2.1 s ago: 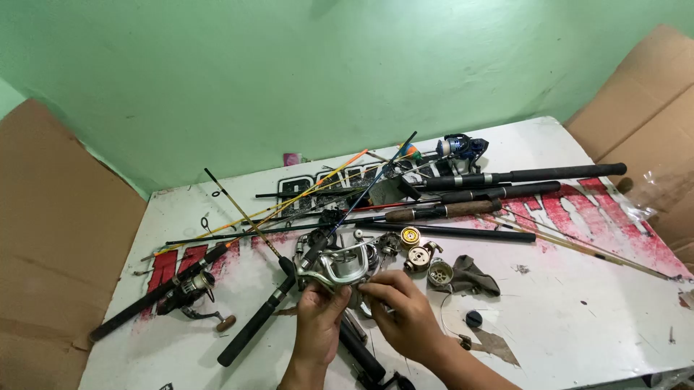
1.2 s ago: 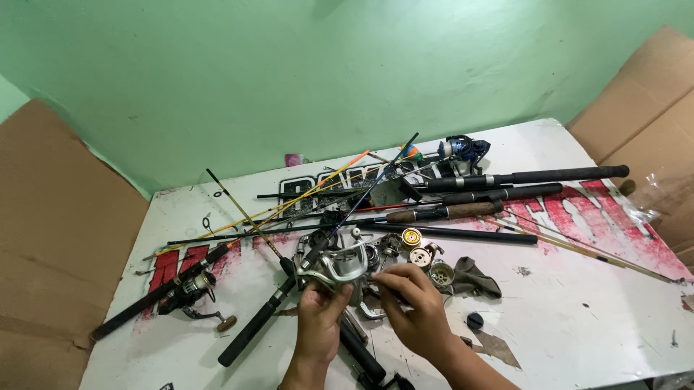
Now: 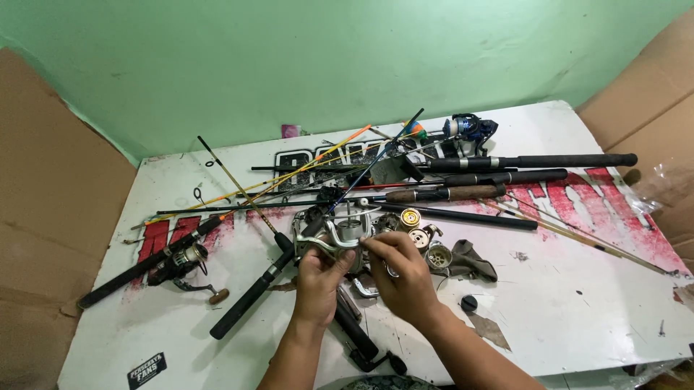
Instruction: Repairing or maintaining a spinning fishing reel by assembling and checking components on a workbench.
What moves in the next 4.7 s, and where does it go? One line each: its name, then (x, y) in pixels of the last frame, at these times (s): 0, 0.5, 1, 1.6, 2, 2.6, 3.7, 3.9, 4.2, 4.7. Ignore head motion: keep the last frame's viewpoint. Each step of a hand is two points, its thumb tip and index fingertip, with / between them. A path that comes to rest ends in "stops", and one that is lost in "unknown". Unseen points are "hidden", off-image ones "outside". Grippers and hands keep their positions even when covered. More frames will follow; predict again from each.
silver spinning reel body: (344, 239) (347, 240) (346, 244) (344, 251) (344, 251) (375, 232) (342, 247) (346, 250) stops
left hand: (350, 256)/(347, 244) (350, 260)/(344, 237) (349, 259)/(343, 243) (348, 261)/(343, 244) (347, 264)/(340, 248) (378, 242)/(376, 232) (344, 262)/(338, 252) (351, 263)/(346, 251) (354, 264)/(347, 249) (353, 263)/(344, 245)
right hand: (370, 256)/(362, 239) (370, 261)/(359, 247) (371, 267)/(362, 250) (371, 260)/(360, 251) (371, 266)/(358, 250) (401, 249)/(394, 240) (365, 262)/(353, 252) (377, 264)/(364, 251) (373, 266)/(363, 261) (377, 272)/(361, 256)

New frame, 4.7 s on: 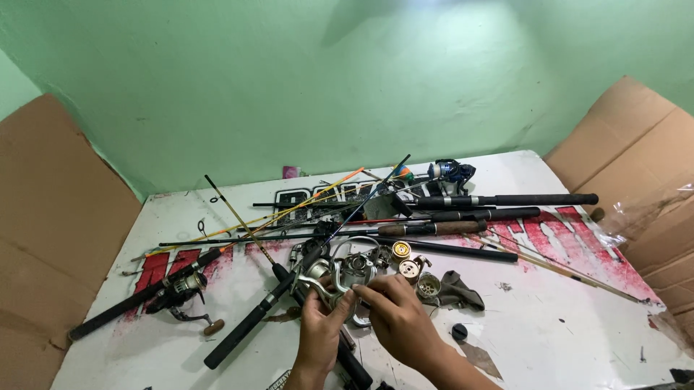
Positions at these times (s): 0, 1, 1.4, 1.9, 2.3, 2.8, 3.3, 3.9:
right hand: (371, 304)/(356, 288) (372, 299)/(358, 288) (370, 298)/(356, 290) (368, 300)/(358, 290) (373, 301)/(358, 288) (375, 301)/(362, 291) (375, 305)/(363, 295) (382, 300)/(371, 289)

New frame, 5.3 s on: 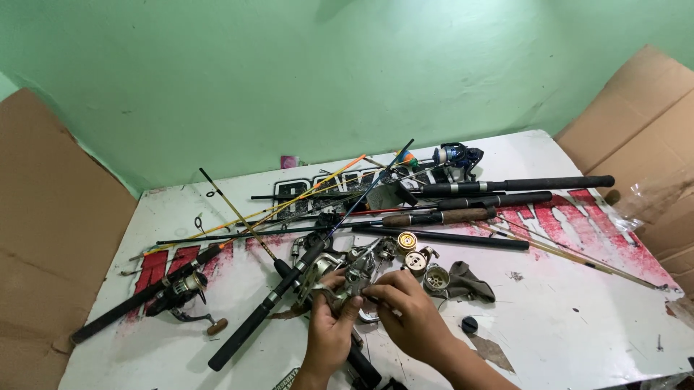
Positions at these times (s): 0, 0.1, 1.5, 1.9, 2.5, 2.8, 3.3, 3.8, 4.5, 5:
left hand: (358, 301)/(348, 284) (359, 302)/(348, 284) (353, 298)/(343, 273) (348, 296)/(340, 273) (356, 299)/(340, 274) (357, 300)/(340, 275) (339, 294)/(349, 286) (344, 291)/(329, 254) (346, 289)/(347, 260) (348, 293)/(350, 266)

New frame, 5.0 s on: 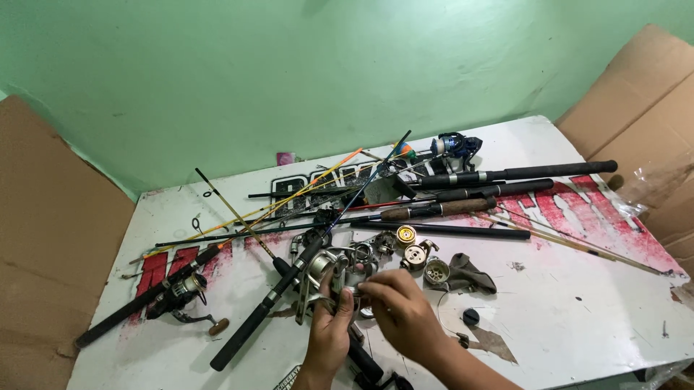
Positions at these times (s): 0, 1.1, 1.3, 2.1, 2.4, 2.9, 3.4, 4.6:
left hand: (346, 292)/(347, 265) (339, 287)/(335, 269) (339, 286)/(337, 269) (341, 289)/(335, 271) (342, 292)/(336, 273) (340, 291)/(339, 272) (344, 294)/(343, 274) (347, 291)/(332, 268)

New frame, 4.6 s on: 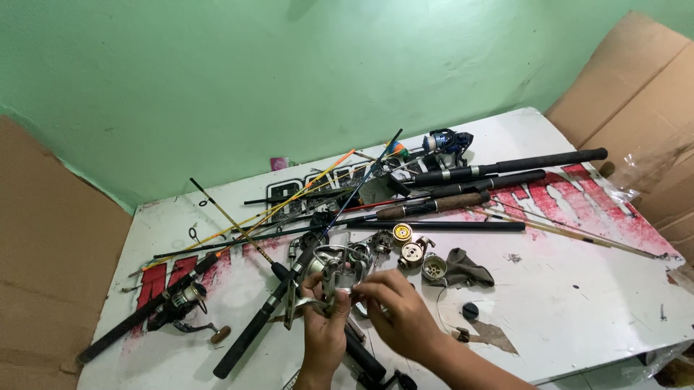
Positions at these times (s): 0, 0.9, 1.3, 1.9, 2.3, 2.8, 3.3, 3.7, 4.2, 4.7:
left hand: (342, 295)/(326, 273) (340, 283)/(335, 264) (334, 287)/(334, 268) (350, 292)/(336, 271) (351, 296)/(338, 270) (353, 298)/(339, 272) (355, 297)/(341, 270) (355, 296)/(336, 264) (352, 293)/(333, 266) (359, 296)/(344, 267)
right hand: (365, 294)/(359, 292) (366, 293)/(353, 285) (378, 278)/(372, 263) (372, 278)/(355, 272) (370, 283)/(359, 271) (370, 280)/(359, 275) (375, 280)/(363, 276) (369, 288)/(361, 275) (374, 284)/(364, 275) (367, 292)/(358, 282)

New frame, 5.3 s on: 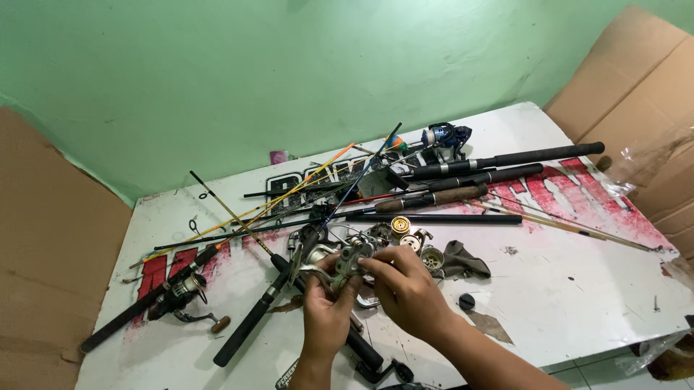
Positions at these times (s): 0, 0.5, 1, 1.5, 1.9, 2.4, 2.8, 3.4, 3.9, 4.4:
left hand: (358, 281)/(342, 256) (350, 279)/(334, 254) (336, 278)/(320, 252) (336, 269)/(338, 246) (347, 282)/(334, 254) (346, 281)/(341, 265) (343, 279)/(339, 261) (339, 279)/(338, 265) stops
right hand: (375, 275)/(362, 262) (376, 269)/(364, 264) (401, 256)/(395, 243) (370, 281)/(362, 267) (366, 283)/(356, 270) (369, 276)/(360, 268) (363, 282)/(354, 274) (368, 274)/(359, 266) (365, 272)/(361, 271) (362, 275)/(354, 270)

